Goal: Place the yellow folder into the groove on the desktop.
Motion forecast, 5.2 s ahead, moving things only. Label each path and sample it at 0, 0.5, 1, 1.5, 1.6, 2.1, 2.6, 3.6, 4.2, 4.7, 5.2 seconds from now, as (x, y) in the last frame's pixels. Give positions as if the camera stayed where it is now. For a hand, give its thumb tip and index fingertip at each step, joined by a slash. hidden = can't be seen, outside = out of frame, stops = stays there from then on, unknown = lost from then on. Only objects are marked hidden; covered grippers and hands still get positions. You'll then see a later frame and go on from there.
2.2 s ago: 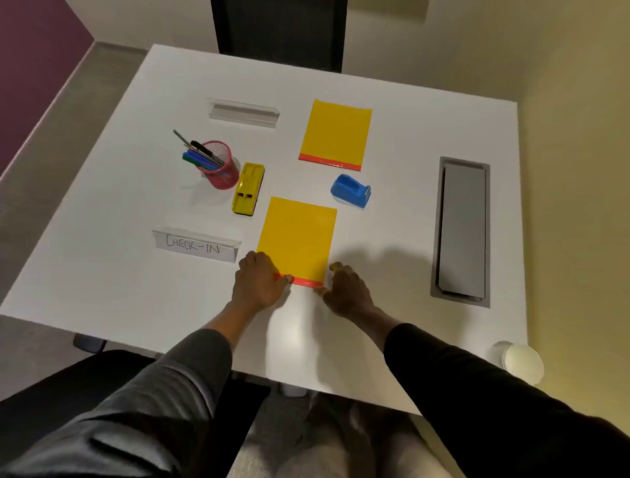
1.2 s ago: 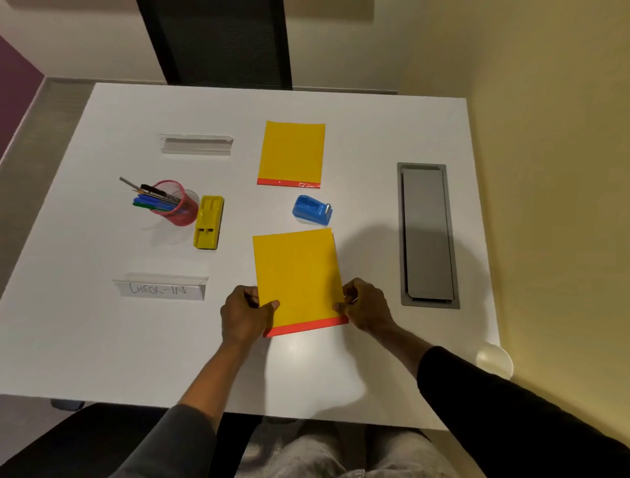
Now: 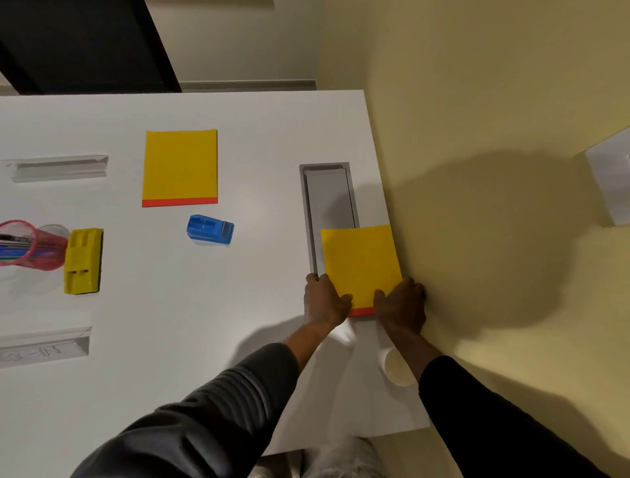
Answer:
yellow folder with red strip: (362, 269) (361, 266) (365, 266) (364, 267) (359, 299) (359, 299) (359, 299) (359, 299) (359, 299) hidden hidden
yellow folder with red strip: (180, 168) (180, 168) (180, 168) (180, 168) (180, 168) (180, 168) (182, 164) (220, 158) (346, 243) (361, 264) (364, 260)
left hand: (350, 294)/(328, 283) (359, 295)/(330, 280) (349, 302)/(329, 278) (322, 291)/(315, 290) (311, 282)/(302, 284) (196, 218)/(185, 223) (169, 180)/(137, 178) (196, 170)/(177, 160) (319, 259)/(308, 259) (357, 281)/(332, 284) (362, 287)/(330, 274)
right hand: (378, 292)/(402, 289) (371, 296)/(400, 281) (376, 304)/(393, 289) (348, 282)/(366, 257) (334, 269)/(349, 244) (253, 217)/(263, 203) (197, 181)/(219, 172) (248, 176)/(261, 166) (376, 266)/(389, 252) (399, 286)/(403, 278) (381, 293)/(405, 272)

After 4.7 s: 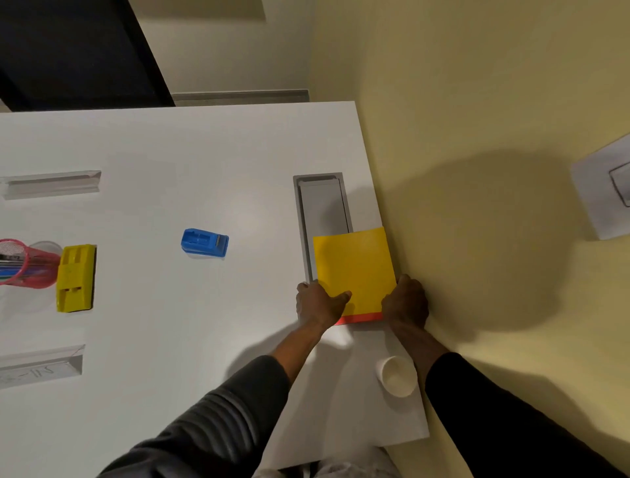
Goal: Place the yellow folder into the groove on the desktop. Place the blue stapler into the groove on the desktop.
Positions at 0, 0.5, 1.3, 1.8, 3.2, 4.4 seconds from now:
yellow folder with red strip: (355, 275) (359, 270) (359, 272) (342, 266) stops
blue stapler-like tape dispenser: (205, 242) (205, 242) (205, 242) (205, 242) (313, 215) (357, 221)
left hand: (353, 293)/(327, 296) (358, 299)/(326, 286) (359, 295)/(327, 285) (289, 305)/(261, 282) (270, 318)/(228, 279) (269, 321)/(225, 280)
right hand: (394, 297)/(397, 288) (376, 304)/(399, 282) (371, 307)/(396, 282) (336, 296)/(350, 269) (319, 228)/(320, 202) (364, 237)/(359, 210)

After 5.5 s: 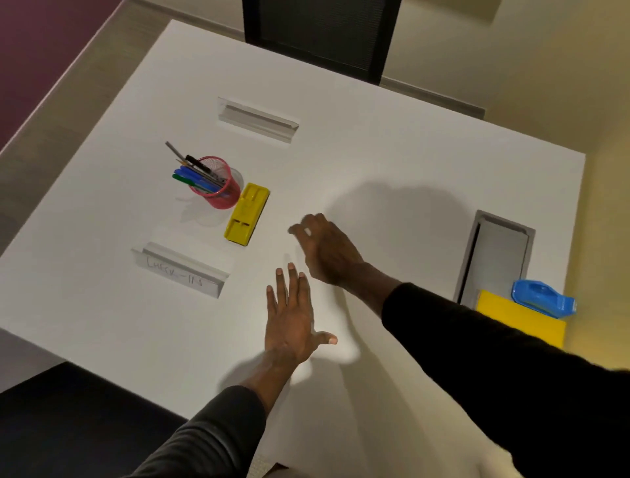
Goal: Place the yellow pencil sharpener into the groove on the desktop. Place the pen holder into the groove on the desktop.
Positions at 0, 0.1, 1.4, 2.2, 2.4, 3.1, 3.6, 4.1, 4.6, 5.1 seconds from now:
yellow rectangular sharpener block: (247, 214) (247, 214) (365, 249) (537, 244) (531, 249) (526, 265) (524, 264) (538, 268) stops
left hand: (342, 335)/(301, 273) (340, 335)/(301, 275) (342, 338)/(301, 274) (397, 353)/(388, 276) (398, 353)/(388, 276) (397, 350)/(387, 275) (396, 351)/(388, 275) (388, 318)/(371, 274) (211, 199)/(191, 203) (224, 191)/(207, 183)
right hand: (317, 256)/(300, 234) (297, 239)/(279, 226) (359, 262)/(364, 222) (529, 264)/(543, 226) (524, 266)/(534, 231) (517, 280)/(530, 248) (515, 277)/(534, 249) (442, 248)/(457, 220) (260, 212)/(265, 177) (212, 199)/(222, 160)

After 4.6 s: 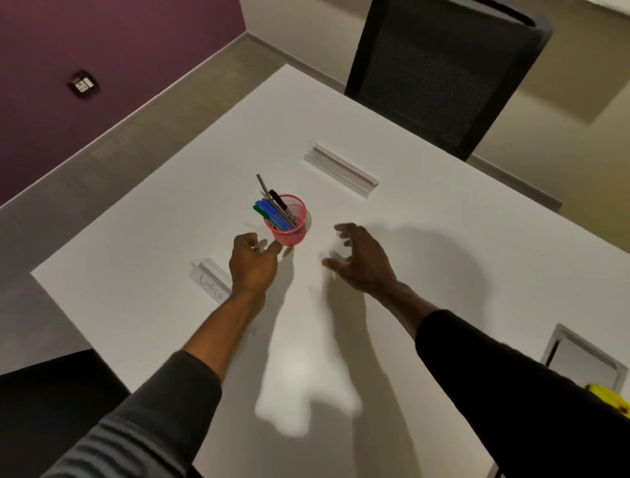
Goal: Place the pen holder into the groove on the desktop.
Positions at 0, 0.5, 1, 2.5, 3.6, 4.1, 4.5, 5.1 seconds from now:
pink mesh pen holder with pens: (286, 220) (286, 218) (338, 254) outside outside outside outside (611, 393)
left hand: (282, 239)/(260, 236) (295, 233)/(280, 220) (330, 266)/(331, 249) outside outside outside outside (598, 386)/(609, 376)
right hand: (323, 263)/(337, 229) (281, 237)/(299, 201) (330, 278)/(360, 244) outside outside outside outside (592, 401)/outside

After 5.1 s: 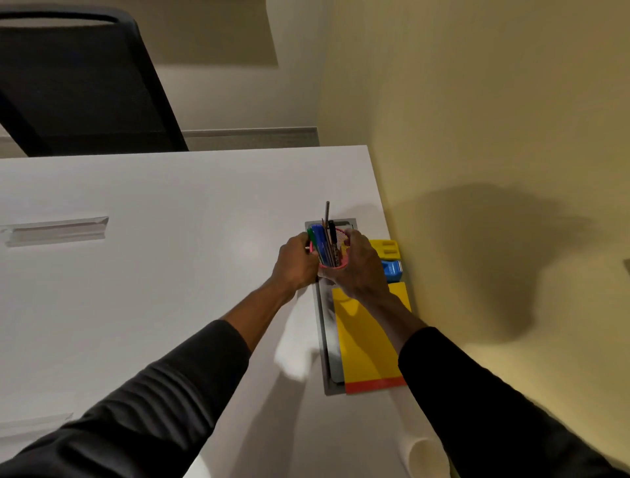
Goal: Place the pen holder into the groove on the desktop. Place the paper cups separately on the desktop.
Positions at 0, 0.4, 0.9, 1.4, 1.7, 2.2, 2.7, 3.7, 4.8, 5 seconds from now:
pink mesh pen holder with pens: (330, 250) (366, 212) (382, 217) (382, 220) stops
white paper cup: (425, 458) (425, 458) (425, 458) (425, 458) (425, 458) (425, 458) (425, 458) outside outside outside
left hand: (313, 255)/(319, 242) (353, 212)/(356, 201) (368, 211)/(372, 209) (367, 214)/(371, 210) (363, 212)/(357, 204) (342, 319)/(339, 304) (394, 469)/(400, 434) outside outside outside
right hand: (314, 267)/(340, 234) (349, 222)/(385, 197) (365, 225)/(396, 212) (364, 232)/(400, 212) (368, 247)/(404, 218) (378, 360)/(411, 325) outside outside/(348, 465) outside outside

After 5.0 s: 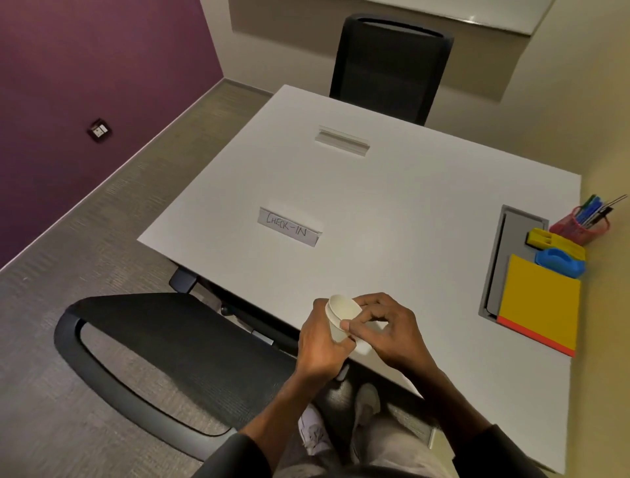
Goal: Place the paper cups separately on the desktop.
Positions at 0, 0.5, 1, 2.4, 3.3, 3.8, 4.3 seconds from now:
white paper cup: (344, 309) (340, 271) (351, 230) (336, 240) stops
white paper cup: (337, 328) (332, 295) (335, 288) (337, 298) (205, 332) (168, 326) (56, 259)
left hand: (355, 333)/(336, 309) (348, 303)/(328, 284) (355, 297)/(327, 279) (355, 306)/(328, 285) (208, 351)/(215, 311) (166, 348)/(170, 305) (55, 281)/(69, 245)
right hand: (346, 324)/(354, 326) (342, 283)/(352, 280) (346, 238)/(358, 216) (349, 258)/(363, 226) (164, 364)/(212, 311) (138, 350)/(183, 296) (29, 267)/(67, 236)

